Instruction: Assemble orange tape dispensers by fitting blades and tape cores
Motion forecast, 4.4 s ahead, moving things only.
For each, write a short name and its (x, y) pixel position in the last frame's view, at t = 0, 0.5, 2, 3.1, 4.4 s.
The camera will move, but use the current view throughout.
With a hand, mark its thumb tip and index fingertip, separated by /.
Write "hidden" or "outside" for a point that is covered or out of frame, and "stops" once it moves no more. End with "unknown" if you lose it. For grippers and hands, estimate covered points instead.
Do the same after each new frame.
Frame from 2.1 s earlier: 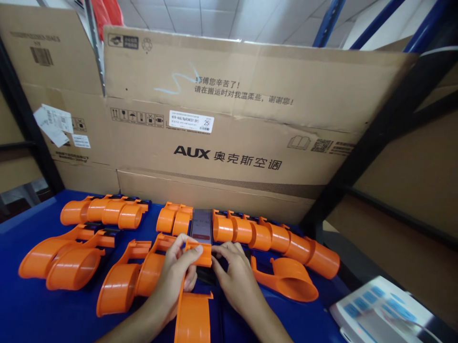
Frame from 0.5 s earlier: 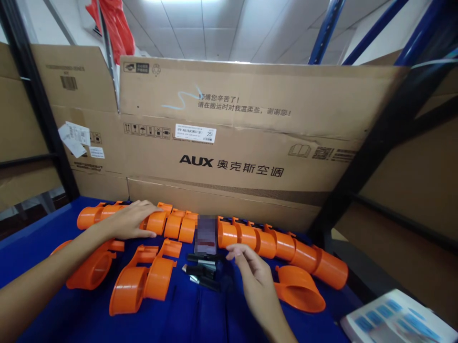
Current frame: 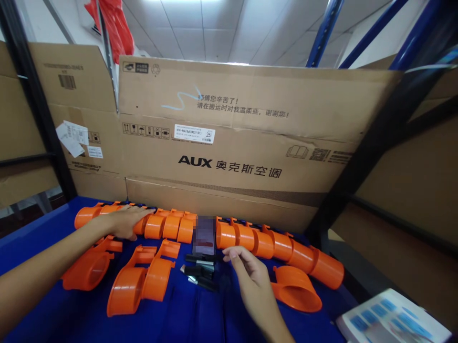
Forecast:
orange tape dispenser: (140, 224) (144, 199) (213, 298) hidden (204, 297)
blue plastic end cap: hidden (155, 180) (224, 249) hidden (220, 259)
black blade cover: hidden hidden (215, 242) hidden (207, 248)
left hand: (136, 234)/(155, 209) (144, 210)/(160, 185) (211, 247)/(207, 227) unknown
right hand: (231, 249)/(224, 254) (234, 250)/(228, 258) (223, 263)/(221, 268) (205, 268)/(206, 273) (221, 266)/(220, 242)

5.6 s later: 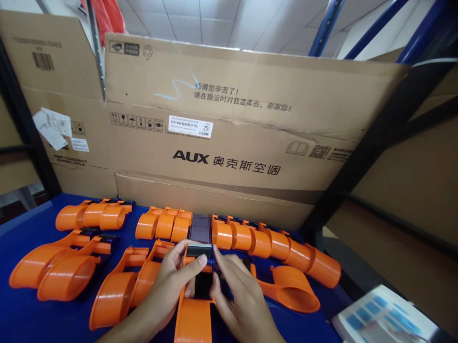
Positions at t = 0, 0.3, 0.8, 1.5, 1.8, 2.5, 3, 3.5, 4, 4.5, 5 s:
orange tape dispenser: (195, 311) (196, 314) (197, 318) (192, 316) (196, 321) (199, 314) (196, 314) (199, 320) (201, 324) (196, 318) (191, 317)
blue plastic end cap: (213, 260) (213, 264) (214, 269) (225, 264) hidden hidden hidden hidden hidden hidden hidden
black blade cover: (199, 252) (200, 256) (202, 260) (198, 255) (203, 263) (210, 255) hidden hidden hidden hidden hidden
serrated metal blade: (200, 246) (201, 249) (203, 251) (199, 247) (204, 253) (200, 247) (197, 247) (202, 252) (210, 258) (221, 252) hidden
left hand: (207, 254)/(204, 250) (209, 257)/(205, 253) (205, 254)/(206, 259) (202, 252)/(200, 254) (206, 257)/(204, 261) (200, 248)/(202, 252) (198, 249)/(200, 255) (204, 254)/(205, 254) (209, 260)/(207, 260) (197, 250)/(196, 252) (193, 252)/(193, 258)
right hand: (217, 274)/(210, 247) (219, 275)/(209, 250) (217, 276)/(212, 255) (225, 260)/(222, 265) (223, 267)/(216, 259) (218, 265)/(213, 248) (216, 265)/(209, 256) (221, 257)/(214, 253) (216, 260)/(214, 259) (229, 252)/(227, 252) (216, 254)/(209, 250)

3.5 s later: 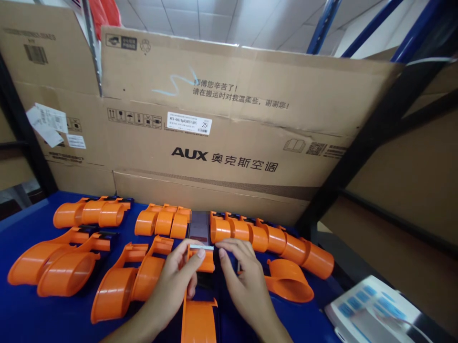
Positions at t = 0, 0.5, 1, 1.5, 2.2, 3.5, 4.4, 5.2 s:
orange tape dispenser: (199, 311) (201, 315) (196, 309) (192, 309) (199, 318) (217, 309) (215, 311) (213, 296)
serrated metal blade: (201, 247) (209, 252) (219, 246) hidden hidden hidden hidden hidden
left hand: (203, 248)/(204, 249) (208, 254)/(206, 254) (196, 245)/(195, 247) (193, 246)/(192, 252) (206, 256)/(202, 251) (221, 312)/(215, 292) (221, 323)/(217, 297) (214, 285)/(210, 275)
right hand: (220, 251)/(213, 247) (215, 253)/(212, 253) (227, 246)/(225, 246) (214, 248)/(208, 245) (220, 249)/(213, 244) (199, 247)/(198, 264) (199, 243)/(192, 244) (212, 217)/(202, 217)

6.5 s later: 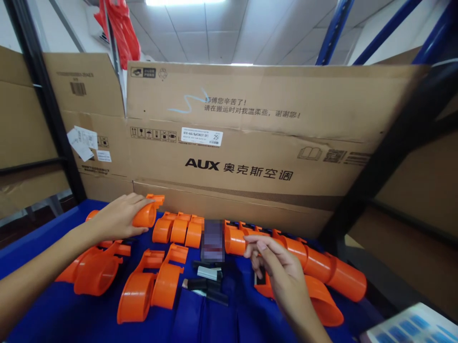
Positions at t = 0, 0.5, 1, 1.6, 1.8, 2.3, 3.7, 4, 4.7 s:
orange tape dispenser: (146, 212) (145, 226) stops
orange tape dispenser: (97, 272) (97, 272) (143, 275) (211, 279) (235, 278) (238, 294) hidden (208, 302) (225, 303)
blue plastic end cap: hidden hidden hidden hidden (248, 237) (242, 239) hidden (231, 243) (239, 255)
black blade cover: hidden hidden hidden (214, 237) (236, 230) (230, 233) hidden (219, 235) (228, 246)
serrated metal blade: hidden hidden hidden hidden hidden (230, 227) hidden hidden (228, 239)
left hand: (148, 222)/(157, 201) (143, 231)/(155, 211) unknown
right hand: (258, 241)/(246, 235) (257, 243)/(244, 239) (257, 244)/(245, 241) (227, 255)/(225, 233) (241, 246)/(241, 231) (237, 250)/(236, 244) (251, 271)/(242, 270) (266, 307)/(258, 306) (236, 262)/(236, 248)

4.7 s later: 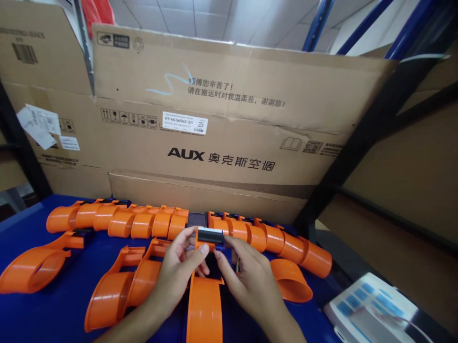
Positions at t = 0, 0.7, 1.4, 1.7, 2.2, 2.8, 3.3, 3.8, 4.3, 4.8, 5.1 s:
orange tape dispenser: (205, 296) (202, 303) (199, 299) (195, 298) (201, 298) (196, 303) (199, 305) (188, 302) (190, 310) (194, 309) (188, 302)
blue plastic end cap: (222, 245) (217, 249) (213, 244) (211, 243) (213, 244) (212, 251) (213, 253) (228, 244) hidden hidden hidden
black blade cover: (210, 236) (204, 243) (201, 239) (198, 237) (199, 240) (199, 242) (199, 244) (192, 239) (198, 248) (201, 248) (208, 241)
serrated metal blade: (210, 230) (204, 235) (202, 233) (199, 231) (199, 233) (199, 236) (199, 237) (192, 231) (199, 240) (199, 241) (193, 232)
left hand: (207, 243)/(201, 227) (212, 249)/(208, 236) (207, 242)/(204, 234) (203, 237)/(202, 235) (206, 242)/(202, 237) (202, 239)/(201, 242) (203, 239)/(201, 244) (195, 234)/(191, 243) (203, 246)/(201, 247) (205, 245)/(203, 247) (199, 238)/(196, 242)
right hand: (219, 252)/(219, 238) (218, 255)/(212, 235) (213, 253)/(211, 232) (214, 254)/(210, 233) (216, 255)/(208, 232) (214, 256)/(209, 240) (218, 255)/(210, 244) (226, 240)/(226, 250) (218, 268)/(212, 266) (217, 254)/(209, 243) (218, 252)/(212, 241)

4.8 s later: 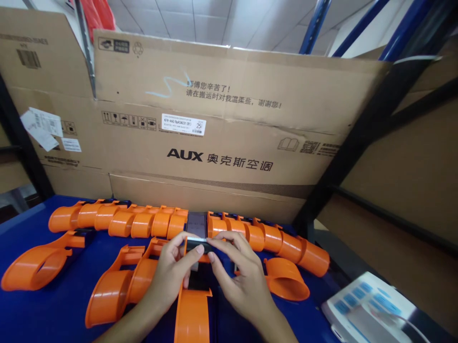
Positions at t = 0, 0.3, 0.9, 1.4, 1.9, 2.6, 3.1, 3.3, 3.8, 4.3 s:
orange tape dispenser: (192, 305) (187, 298) (180, 308) (181, 308) (187, 308) (194, 307) (191, 302) (183, 301) (186, 306) (187, 306)
black blade cover: (200, 246) (206, 239) hidden hidden hidden hidden hidden hidden hidden hidden
serrated metal blade: (198, 239) (192, 231) (187, 245) (188, 243) (195, 245) (206, 244) (214, 239) (225, 232) (215, 259) hidden
left hand: (203, 243)/(201, 245) (197, 237)/(195, 240) (188, 256)/(188, 248) (190, 254)/(190, 248) (198, 250)/(197, 248) (204, 259)/(200, 243) (196, 249)/(192, 235) (187, 244)/(184, 231) (192, 250)/(190, 237) (194, 250)/(194, 240)
right hand: (215, 252)/(207, 241) (216, 249)/(210, 239) (202, 270)/(196, 267) (193, 274)/(185, 267) (216, 244)/(210, 244) (209, 245)/(207, 247) (218, 239)/(216, 241) (229, 234)/(226, 236) (221, 259)/(215, 264) (223, 246)/(216, 244)

